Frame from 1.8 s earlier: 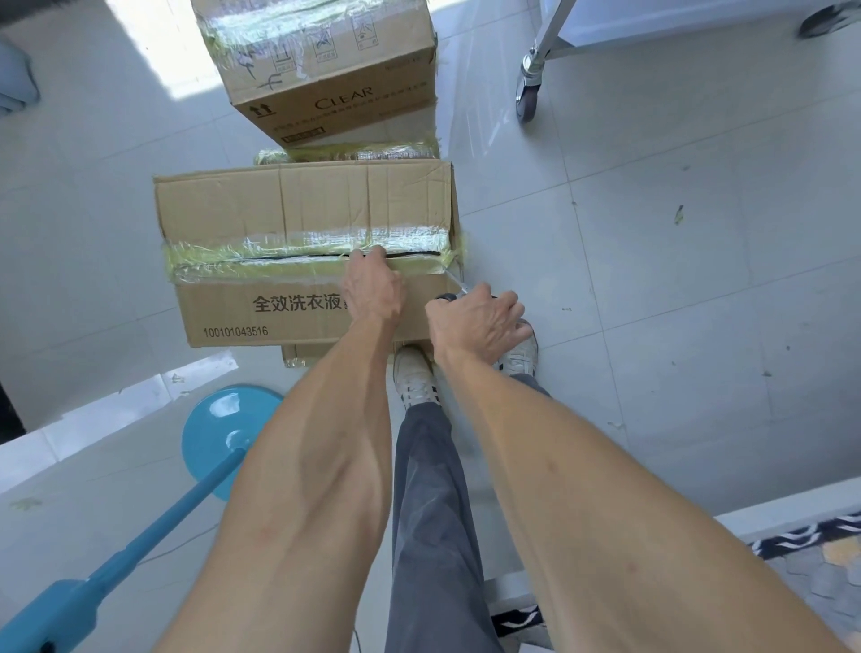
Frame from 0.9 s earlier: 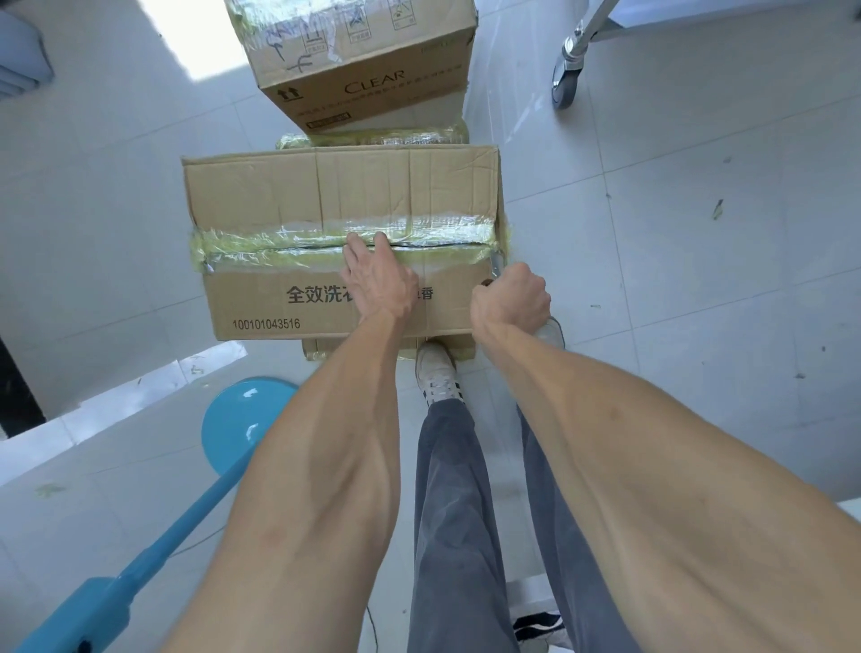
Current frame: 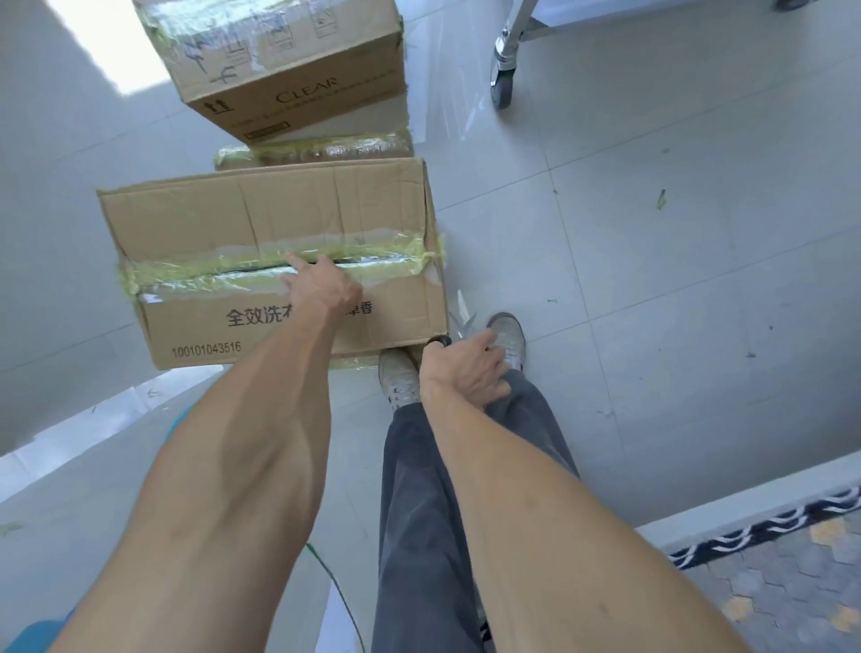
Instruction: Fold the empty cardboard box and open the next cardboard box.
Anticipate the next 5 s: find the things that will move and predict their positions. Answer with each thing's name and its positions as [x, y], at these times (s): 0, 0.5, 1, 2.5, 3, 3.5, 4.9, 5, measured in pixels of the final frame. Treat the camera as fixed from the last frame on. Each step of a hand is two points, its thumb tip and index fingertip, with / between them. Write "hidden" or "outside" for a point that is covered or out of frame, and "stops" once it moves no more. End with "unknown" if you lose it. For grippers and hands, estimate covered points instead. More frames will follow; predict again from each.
cardboard detergent box with purple stripe: [280, 265] [284, 264] [231, 319] [205, 356] [244, 346] [240, 307] [149, 195] [147, 193]
black-handled scissors: [460, 327] [449, 281] [420, 253] [327, 176] [331, 217] [342, 184] [302, 137] [302, 128]
left hand: [337, 285]/[320, 271] [330, 277]/[308, 273] [286, 279]/[263, 299] unknown
right hand: [450, 349]/[478, 345] [447, 294]/[473, 287] [422, 270]/[447, 253] [319, 203]/[350, 184] [324, 239]/[343, 213] [335, 208]/[349, 190] [309, 167]/[315, 144] [314, 164]/[312, 135]

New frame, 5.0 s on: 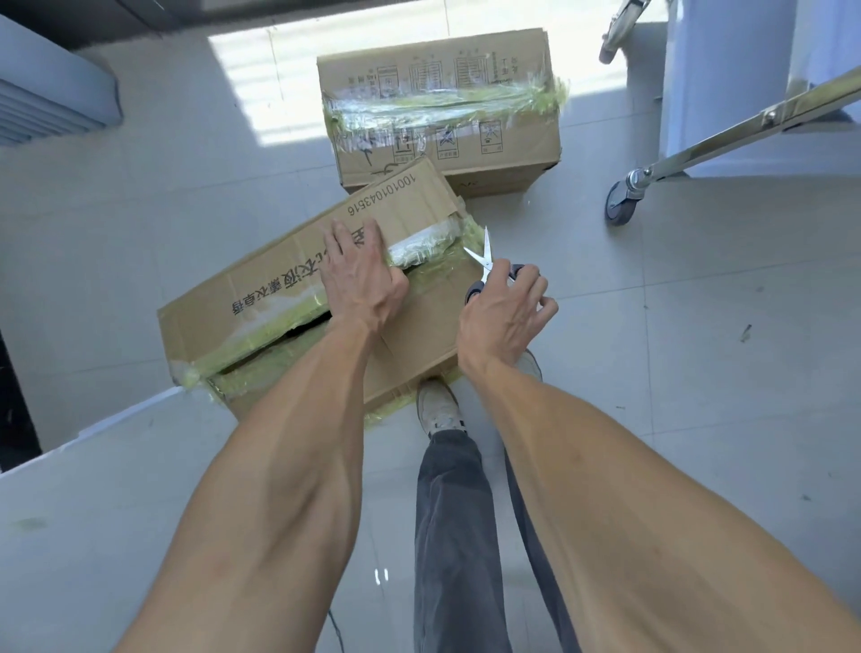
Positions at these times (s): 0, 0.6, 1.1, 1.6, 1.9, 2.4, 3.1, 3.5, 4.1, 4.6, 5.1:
cardboard detergent box with purple stripe: [327, 299] [328, 306] [328, 305] [320, 297] [325, 301] [329, 301] [339, 310] [333, 311] [324, 313] stops
black-handled scissors: [488, 271] [475, 260] [478, 244] [475, 265] [505, 269] [515, 298] [543, 292] [559, 255] [510, 237] [509, 242] [502, 263]
left hand: [381, 274]/[368, 237] [387, 286]/[368, 236] [379, 279]/[366, 238] [349, 247]/[333, 207] [343, 259]/[359, 234] [411, 312]/[402, 293] [409, 307]/[414, 318] [449, 277]/[413, 257] [436, 261]/[431, 260] [435, 264]/[435, 266] [439, 270]/[437, 272]
right hand: [491, 304]/[497, 278] [486, 287]/[484, 267] [501, 277]/[490, 247] [478, 288]/[491, 261] [491, 290]/[516, 273] [506, 318]/[528, 304] [545, 311]/[565, 296] [583, 281]/[580, 247] [549, 253]/[525, 239] [536, 264]/[518, 241] [536, 268]/[517, 268]

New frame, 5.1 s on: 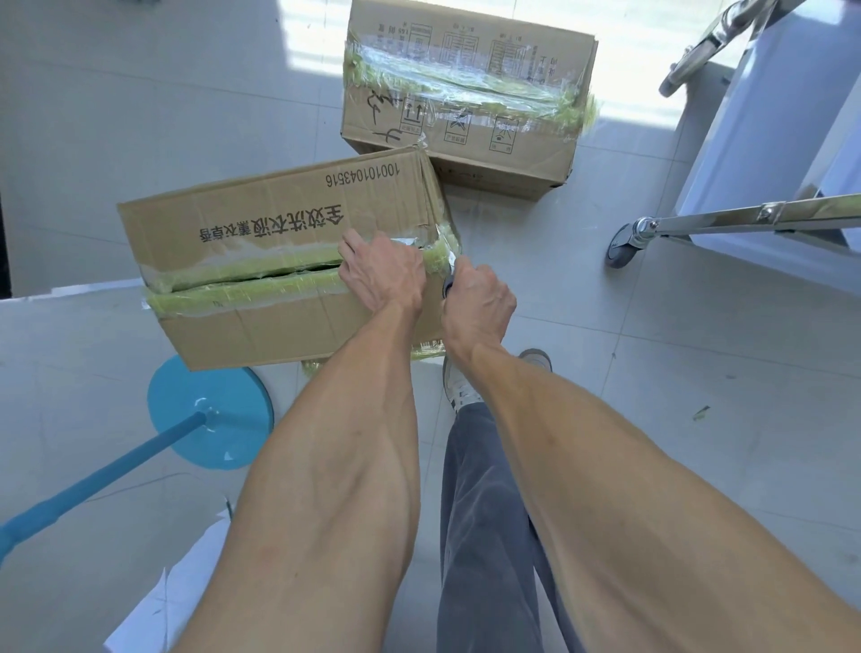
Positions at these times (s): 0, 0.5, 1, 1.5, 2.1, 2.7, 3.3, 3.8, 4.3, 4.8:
cardboard detergent box with purple stripe: [289, 263] [297, 263] [297, 261] [291, 274] [291, 274] [318, 260] [196, 263] [141, 291] [159, 341] [209, 365]
black-handled scissors: [453, 269] [478, 275] [510, 215] [522, 132] [521, 93] [520, 107] stops
left hand: [387, 256]/[389, 256] [385, 264]/[391, 256] [389, 207]/[387, 197] [437, 84]/[432, 77] [404, 68]/[391, 60] [217, 266]/[183, 255] outside outside [107, 354]/[111, 344] [204, 365]/[196, 337]
right hand: [480, 286]/[464, 279] [491, 298]/[491, 270] [526, 244]/[519, 248] [542, 122]/[533, 130] [491, 98]/[482, 93] [286, 296]/[306, 274] [14, 293]/[46, 309] outside [109, 206]/[130, 210] [144, 295]/[161, 296]

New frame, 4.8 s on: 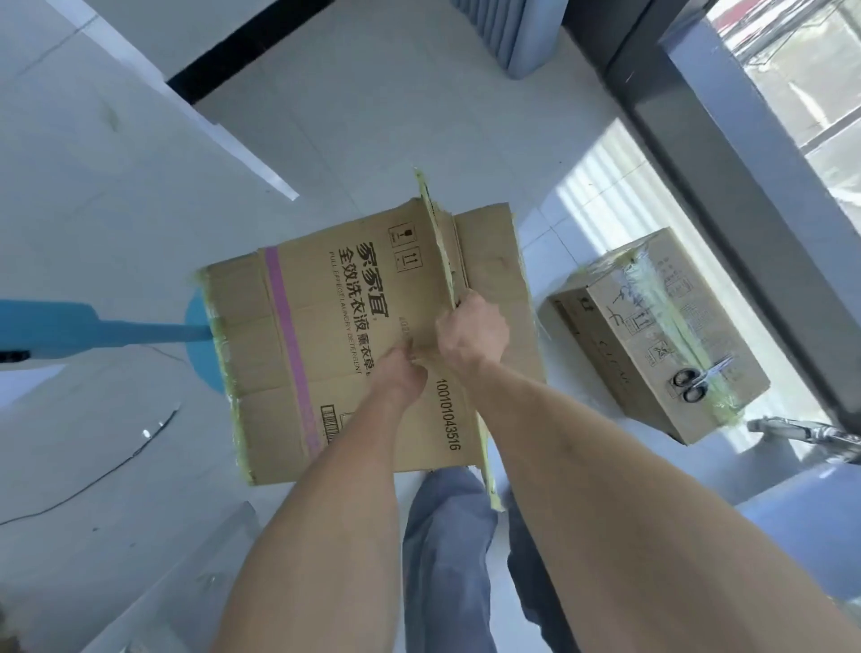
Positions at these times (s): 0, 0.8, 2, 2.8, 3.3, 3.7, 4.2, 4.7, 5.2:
cardboard detergent box with purple stripe: [363, 343] [376, 319] [409, 326] [409, 385] [416, 374] [418, 372] [368, 380] [373, 380] [385, 384]
left hand: [408, 369]/[406, 335] [424, 367]/[404, 335] [428, 408]/[419, 364] [419, 424]/[411, 390] [433, 392]/[423, 342] [420, 374]/[415, 356] [388, 314]/[376, 312] [379, 339]/[377, 334] [353, 382]/[343, 359]
right hand: [454, 310]/[457, 317] [483, 378]/[468, 352] [461, 410]/[464, 354] [493, 443]/[487, 420] [470, 377]/[475, 355] [462, 351]/[477, 350] [423, 375]/[420, 380] [449, 363]/[465, 357] [434, 393]/[435, 378]

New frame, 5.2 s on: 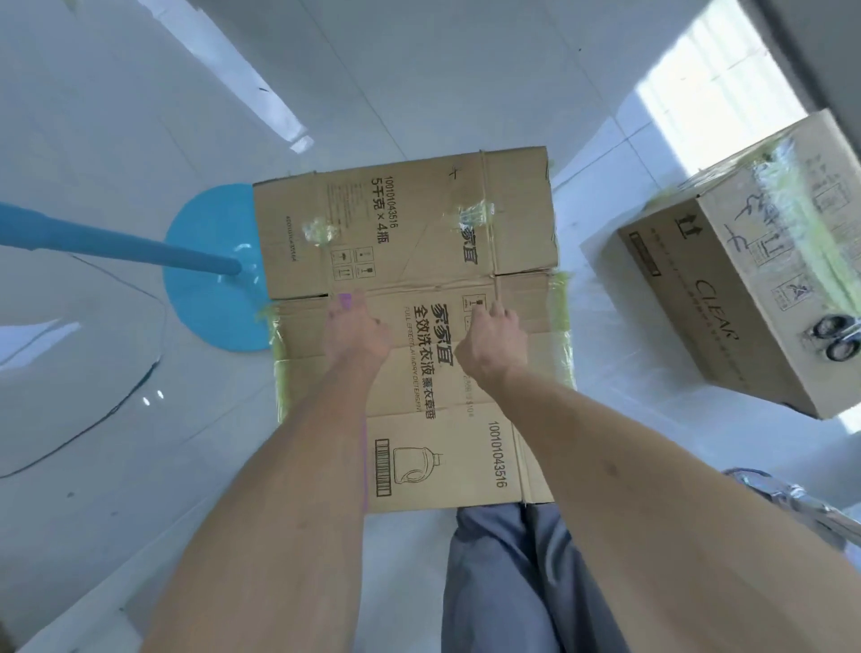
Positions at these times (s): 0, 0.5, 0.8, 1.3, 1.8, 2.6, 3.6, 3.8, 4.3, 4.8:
cardboard detergent box with purple stripe: [410, 330] [416, 325] [411, 307] [395, 227] [404, 189] [435, 178] stops
black-handled scissors: [842, 334] [842, 334] [842, 334] [842, 334] [842, 334] [827, 331] [817, 244] [806, 219] [782, 163] [774, 193]
taped CLEAR cardboard box: [756, 263] [756, 263] [756, 263] [756, 263] [756, 263] [712, 288] [781, 281] [775, 283] [782, 290] [771, 283]
left hand: [370, 320]/[356, 289] [443, 499]/[444, 513] [422, 475]/[421, 484] [458, 369]/[461, 375] [499, 334]/[486, 322] [819, 297]/[816, 299] [846, 200]/outside [820, 167]/[814, 168] [755, 176]/[754, 160] [745, 223]/[739, 173]
right hand: [483, 335]/[482, 316] [507, 476]/[507, 478] [515, 453]/[514, 455] [522, 365]/[527, 358] [613, 364]/[618, 363] outside outside outside [856, 177]/[832, 166] [834, 214]/[816, 202]

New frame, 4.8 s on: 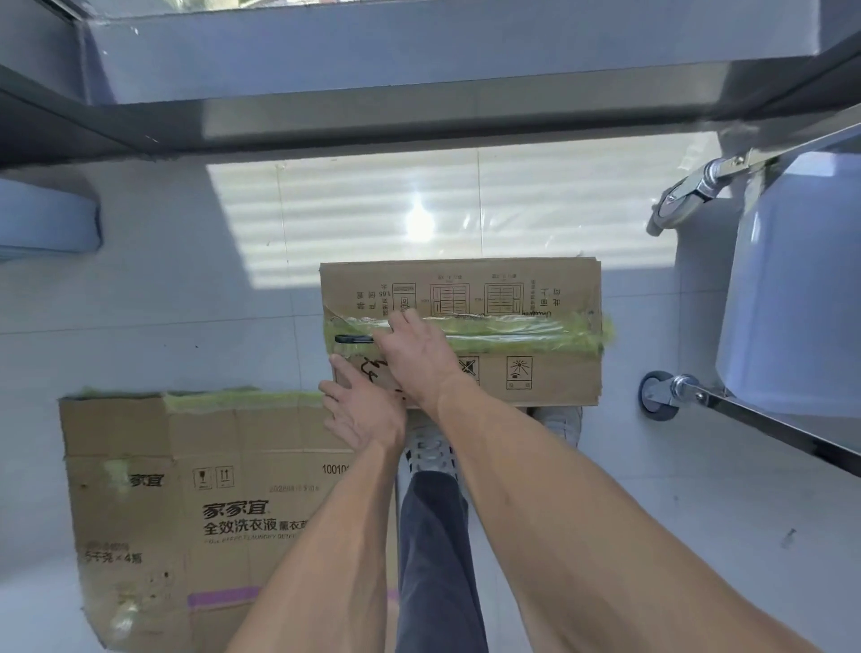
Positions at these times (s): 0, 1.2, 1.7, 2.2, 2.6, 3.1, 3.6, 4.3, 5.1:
black-handled scissors: [366, 339] [349, 339] [422, 337] [499, 340] [531, 337] [628, 364] [635, 336] [650, 364] [597, 309]
taped CLEAR cardboard box: [463, 333] [463, 330] [464, 332] [479, 338] [486, 334] [485, 335] [484, 338] [482, 336] [495, 331]
left hand: [376, 381]/[331, 360] [351, 381]/[337, 390] [361, 386]/[327, 377] [429, 372]/[394, 333] [502, 371]/[489, 358] [509, 373]/[486, 355] [502, 356]/[481, 349] [495, 367]/[478, 346] [489, 352]/[488, 348]
right hand: [398, 342]/[383, 339] [378, 344]/[365, 334] [457, 341]/[443, 337] [547, 349]/[528, 337] [593, 351]/[573, 333] [640, 362]/[599, 346] [676, 366]/[663, 355] [645, 360]/[624, 342] [631, 330]/[621, 330]

